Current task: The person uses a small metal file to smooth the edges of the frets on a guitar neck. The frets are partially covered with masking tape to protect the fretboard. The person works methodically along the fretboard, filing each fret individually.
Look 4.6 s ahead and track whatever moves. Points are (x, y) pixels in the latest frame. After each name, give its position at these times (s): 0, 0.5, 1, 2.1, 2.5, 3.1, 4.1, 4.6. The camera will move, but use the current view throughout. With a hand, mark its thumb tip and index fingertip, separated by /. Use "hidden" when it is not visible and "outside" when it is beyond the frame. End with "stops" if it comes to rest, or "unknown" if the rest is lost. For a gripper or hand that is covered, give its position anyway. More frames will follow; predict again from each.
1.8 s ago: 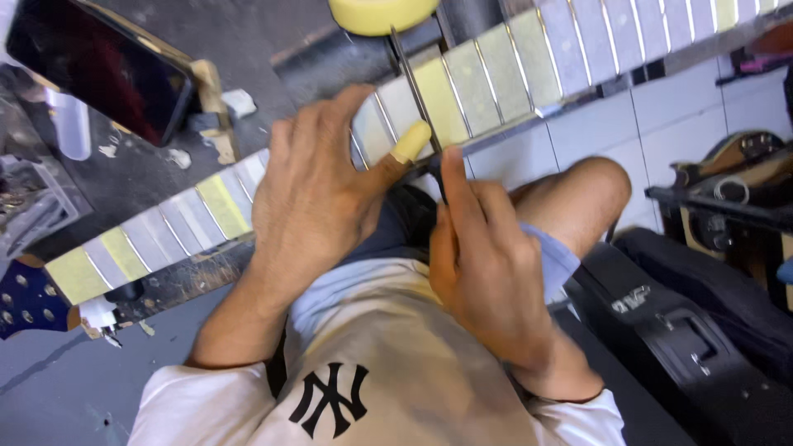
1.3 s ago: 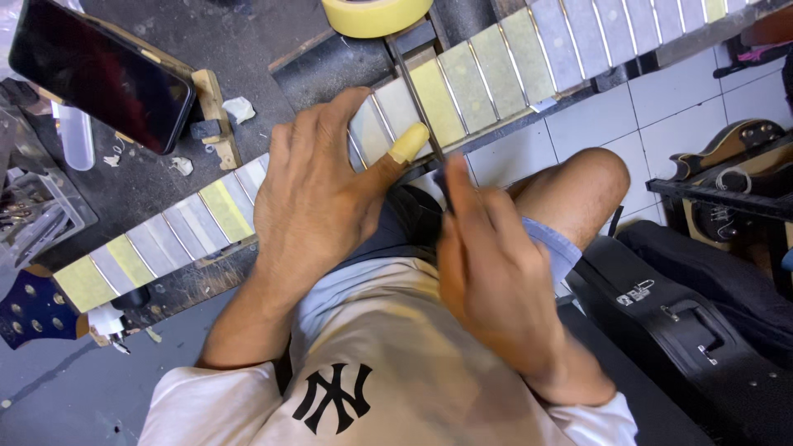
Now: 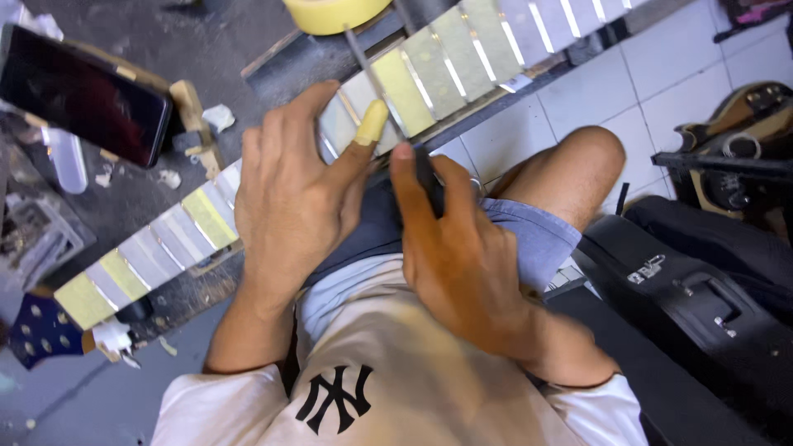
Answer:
small metal file with black and blue handle: (406, 140) (426, 189) (416, 190) (432, 180) (442, 197) (411, 148) (442, 205) (436, 188)
left hand: (370, 147)/(371, 126) (368, 159)/(383, 141) (356, 165)/(384, 139) (361, 153)/(392, 137) (354, 165)/(398, 132) (357, 151)/(385, 120) (355, 167)/(389, 135) (370, 156)/(384, 148)
right hand: (423, 218)/(403, 149) (444, 257)/(437, 213) (414, 257)/(430, 197) (455, 238)/(443, 193) (463, 262)/(459, 215) (431, 213)/(426, 149) (462, 267)/(463, 220) (453, 243)/(450, 193)

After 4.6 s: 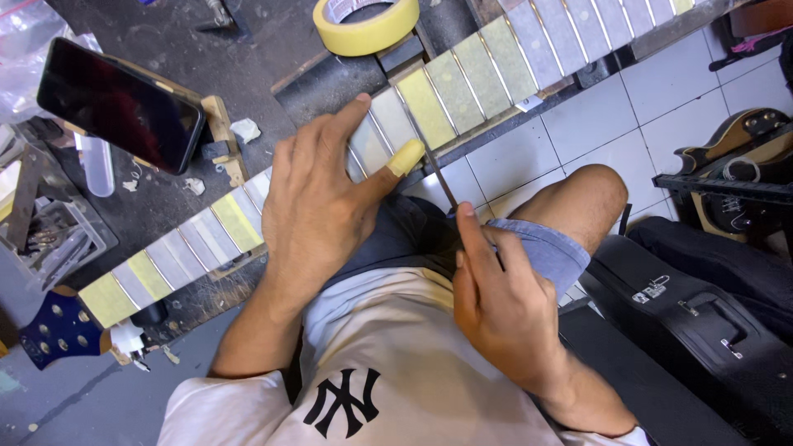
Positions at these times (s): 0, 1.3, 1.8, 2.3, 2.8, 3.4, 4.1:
small metal file with black and blue handle: (452, 202) (436, 171) (444, 194) (435, 169) (444, 196) (439, 169) (457, 206)
left hand: (391, 171)/(405, 163) (392, 172)/(399, 171) (393, 169)/(405, 157) (393, 173)/(402, 157) (390, 170)/(364, 110) (386, 173)/(415, 149) (389, 177)/(409, 153)
right hand: (467, 255)/(466, 207) (454, 225)/(455, 174) (456, 240)/(454, 195) (452, 224)/(456, 174) (462, 250)/(462, 201) (454, 224)/(458, 172) (476, 256)/(478, 210)

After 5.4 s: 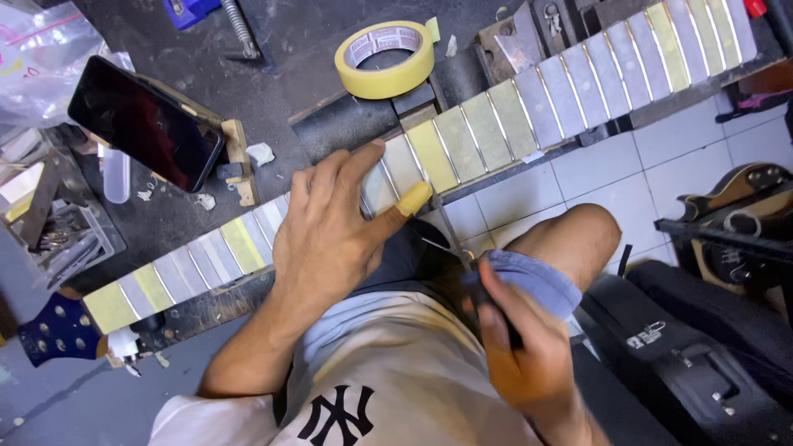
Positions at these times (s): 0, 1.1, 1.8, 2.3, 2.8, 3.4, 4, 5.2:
small metal file with black and blue handle: (462, 258) (446, 213) (442, 218) (442, 214) (450, 231) (466, 267) (457, 244) (438, 199)
left hand: (386, 217)/(408, 201) (392, 207)/(407, 205) (394, 206)/(408, 202) (408, 210)/(398, 217) (403, 202)/(403, 195) (392, 208)/(417, 192) (379, 205)/(416, 182) (388, 210)/(414, 192)
right hand: (489, 310)/(487, 267) (477, 261)/(468, 211) (460, 263)/(457, 220) (464, 262)/(463, 214) (467, 279)/(470, 231) (493, 321)/(486, 278) (483, 298)/(483, 253) (459, 250)/(457, 196)

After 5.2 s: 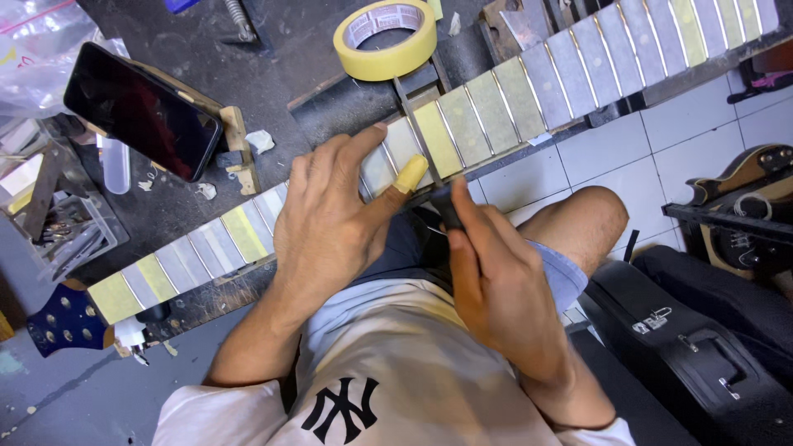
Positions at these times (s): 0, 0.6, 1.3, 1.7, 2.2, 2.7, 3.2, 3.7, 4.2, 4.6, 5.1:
small metal file with black and blue handle: (437, 183) (464, 247) (449, 214) (464, 249) (458, 245) (460, 242) (465, 217) (467, 255) (466, 256) (456, 228) (465, 246)
left hand: (387, 196)/(413, 177) (394, 196)/(406, 197) (388, 205)/(409, 196) (373, 218)/(422, 201) (379, 208)/(413, 192) (378, 211)/(409, 198) (391, 195)/(397, 200) (393, 199)/(403, 210) (388, 191)/(418, 179) (402, 189)/(406, 177) (395, 185)/(407, 180)
right hand: (460, 236)/(457, 179) (489, 302)/(486, 253) (467, 270)/(468, 221) (486, 306)/(486, 264) (476, 297)/(476, 254) (479, 297)/(482, 253) (485, 273)/(486, 222) (489, 309)/(488, 269) (485, 313)/(486, 266) (477, 283)/(477, 229) (487, 304)/(488, 251)

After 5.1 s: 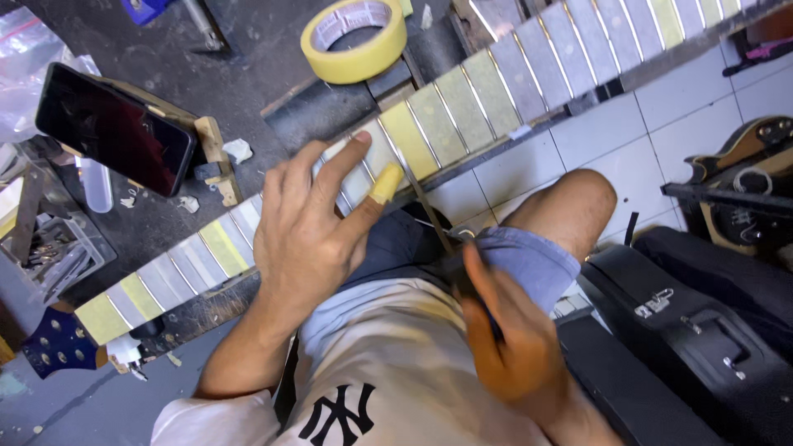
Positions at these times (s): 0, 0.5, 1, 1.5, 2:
small metal file with black and blue handle: (447, 248) (446, 251) (445, 245) (488, 193) (471, 242)
left hand: (372, 191)/(384, 184) (367, 189)/(379, 179) (367, 190)/(375, 183) (371, 206)/(361, 136) (391, 215)/(377, 202)
right hand: (473, 305)/(471, 251) (468, 311)/(468, 258) (466, 302)/(463, 257) (502, 253)/(515, 201) (494, 295)/(495, 245)

